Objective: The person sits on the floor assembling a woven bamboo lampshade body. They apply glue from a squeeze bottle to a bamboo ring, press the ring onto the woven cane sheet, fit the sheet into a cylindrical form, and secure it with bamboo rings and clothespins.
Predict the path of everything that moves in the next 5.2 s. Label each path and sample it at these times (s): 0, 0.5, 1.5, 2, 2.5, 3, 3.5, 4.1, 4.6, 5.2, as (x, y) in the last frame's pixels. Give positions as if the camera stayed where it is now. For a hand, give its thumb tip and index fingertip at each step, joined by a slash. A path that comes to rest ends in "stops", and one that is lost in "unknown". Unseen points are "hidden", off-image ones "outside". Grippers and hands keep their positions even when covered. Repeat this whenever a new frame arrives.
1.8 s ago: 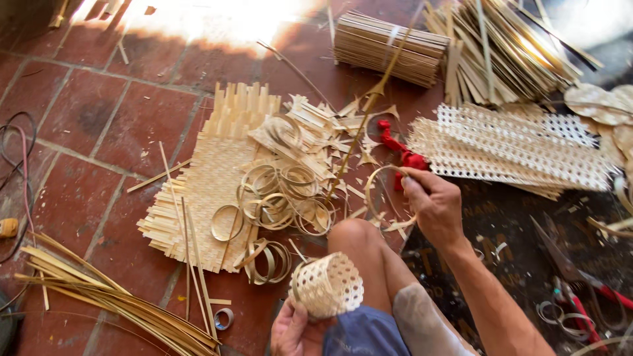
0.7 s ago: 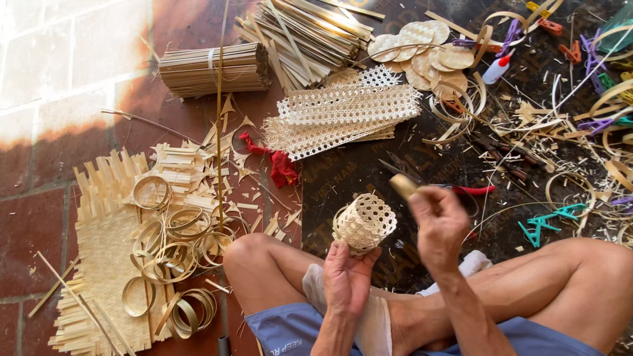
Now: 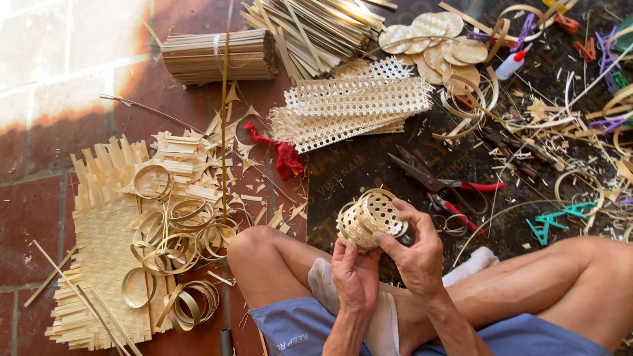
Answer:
woven cane cylinder: (370, 221) (361, 224) (361, 270) (334, 277) (330, 273) (331, 267) (330, 269) (325, 276) stops
bamboo ring: (381, 215) (369, 218) (358, 251) (331, 261) (328, 265) (328, 258) (327, 263) (323, 271) stops
left hand: (350, 241)/(354, 230) (345, 249)/(349, 230) (352, 252)/(359, 241) (329, 269)/(322, 248) (335, 321)/(321, 252) (334, 306)/(310, 272) (330, 304)/(312, 275) (328, 313)/(308, 281) (333, 323)/(310, 249) (328, 317)/(311, 262)
right hand: (379, 234)/(393, 218) (374, 238)/(393, 206) (399, 304)/(385, 226) (359, 309)/(349, 269) (356, 303)/(347, 263) (355, 296)/(346, 262) (348, 293)/(346, 272) (349, 318)/(337, 242) (350, 299)/(324, 241) (349, 297)/(326, 251)

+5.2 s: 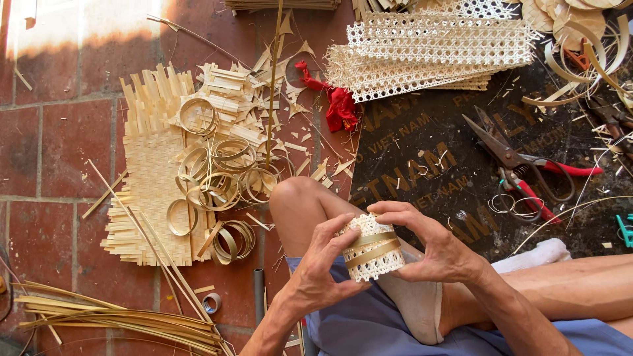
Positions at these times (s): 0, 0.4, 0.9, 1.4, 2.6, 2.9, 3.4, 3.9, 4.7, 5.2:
woven cane cylinder: (371, 248) (371, 248) (371, 254) (388, 272) (384, 274) (409, 295) (411, 301) (396, 290) (399, 282) (408, 319)
bamboo ring: (369, 241) (368, 242) (369, 249) (382, 260) (385, 237) (402, 265) (396, 274) (375, 265) (380, 265) (390, 295)
left hand: (367, 286)/(358, 228) (372, 285)/(353, 233) (372, 293)/(351, 235) (388, 318)/(375, 249) (369, 326)/(353, 241) (382, 322)/(375, 254) (377, 311)/(390, 233) (362, 308)/(376, 296) (375, 309)/(387, 300) (381, 322)/(399, 296)
right hand: (394, 271)/(377, 220) (393, 278)/(395, 234) (405, 279)/(398, 233) (410, 262)/(410, 239) (442, 326)/(448, 222) (428, 327)/(429, 237) (442, 334)/(416, 246) (420, 318)/(414, 234) (406, 313)/(399, 230) (427, 352)/(392, 274)

